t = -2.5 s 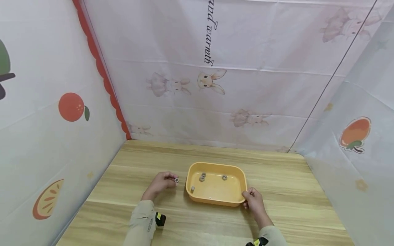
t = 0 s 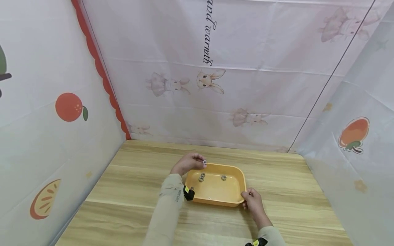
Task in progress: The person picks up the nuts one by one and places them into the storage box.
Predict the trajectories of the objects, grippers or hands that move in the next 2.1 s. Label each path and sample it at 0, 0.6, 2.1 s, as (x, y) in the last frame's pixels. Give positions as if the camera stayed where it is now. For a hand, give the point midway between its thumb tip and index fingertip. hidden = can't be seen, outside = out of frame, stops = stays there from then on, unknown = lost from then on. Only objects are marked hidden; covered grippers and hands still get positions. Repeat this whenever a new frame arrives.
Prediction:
silver metal hex nut: (205, 163) (213, 169) (210, 181)
left hand: (203, 164) (211, 170) (206, 176)

